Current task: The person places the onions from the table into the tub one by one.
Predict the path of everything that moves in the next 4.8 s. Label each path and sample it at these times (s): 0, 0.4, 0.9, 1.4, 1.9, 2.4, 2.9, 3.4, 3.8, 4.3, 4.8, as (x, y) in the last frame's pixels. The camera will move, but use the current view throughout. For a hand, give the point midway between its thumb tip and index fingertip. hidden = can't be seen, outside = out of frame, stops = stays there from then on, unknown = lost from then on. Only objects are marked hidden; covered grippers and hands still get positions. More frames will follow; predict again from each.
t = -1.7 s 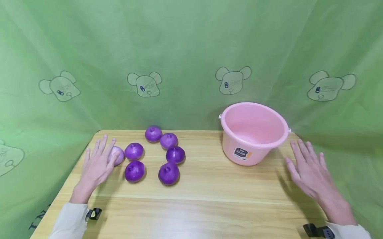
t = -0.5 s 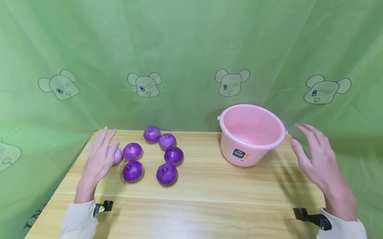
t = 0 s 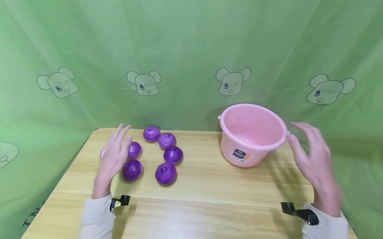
left hand: (141, 130) (146, 130) (152, 133) (160, 137) (168, 140) (176, 147) (181, 160) (181, 172) (180, 176) (181, 178) (182, 179)
right hand: (299, 129) (292, 133) (283, 141) (277, 148) stops

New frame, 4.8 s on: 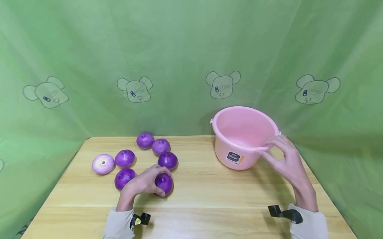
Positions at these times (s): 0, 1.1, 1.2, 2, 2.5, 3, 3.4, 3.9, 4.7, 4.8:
purple onion: (163, 184) (164, 179) (165, 176) (164, 160) (160, 152) (152, 147) (149, 143) (147, 142) stops
left hand: (177, 184) (179, 178) (179, 175) (177, 158) (171, 150) (161, 144) (156, 141) stops

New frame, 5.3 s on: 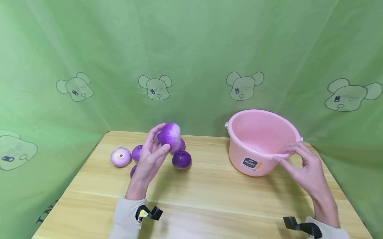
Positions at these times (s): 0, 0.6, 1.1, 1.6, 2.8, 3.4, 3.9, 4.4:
purple onion: (169, 137) (182, 135) (193, 136) (204, 134) (231, 127) (238, 123) (242, 124) (246, 127)
left hand: (177, 136) (189, 134) (201, 135) (212, 134) (242, 127) (250, 123) (253, 125) (257, 127)

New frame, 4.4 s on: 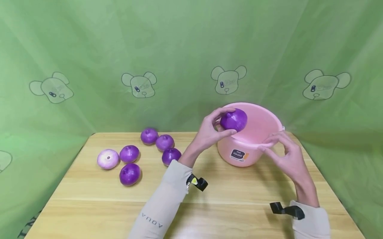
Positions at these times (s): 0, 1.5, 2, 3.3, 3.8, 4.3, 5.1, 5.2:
purple onion: (233, 121) hidden (233, 137) stops
left hand: (244, 120) (243, 125) (237, 130) (207, 142) (200, 144) (194, 144) (188, 149) (188, 149)

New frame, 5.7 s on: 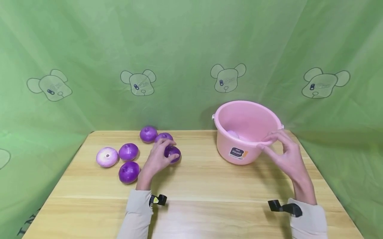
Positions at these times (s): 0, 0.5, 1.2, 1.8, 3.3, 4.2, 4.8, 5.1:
dark purple onion: (172, 155) (172, 155) (173, 155) (174, 156) (172, 145) (175, 142) (180, 141) (184, 139)
left hand: (186, 149) (187, 152) (187, 155) (188, 156) (187, 144) (189, 142) (195, 140) (198, 138)

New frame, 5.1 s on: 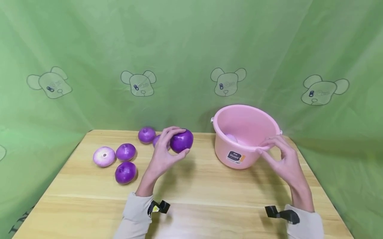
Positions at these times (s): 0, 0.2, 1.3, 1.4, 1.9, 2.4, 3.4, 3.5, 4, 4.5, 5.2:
dark purple onion: (181, 141) (184, 139) (206, 129) (207, 128) (214, 125) (223, 123) (233, 123) (233, 123) (234, 125) (238, 133) (244, 143)
left hand: (197, 141) (199, 139) (219, 129) (221, 128) (229, 126) (236, 123) (247, 124) (247, 124) (248, 126) (243, 128) (227, 128)

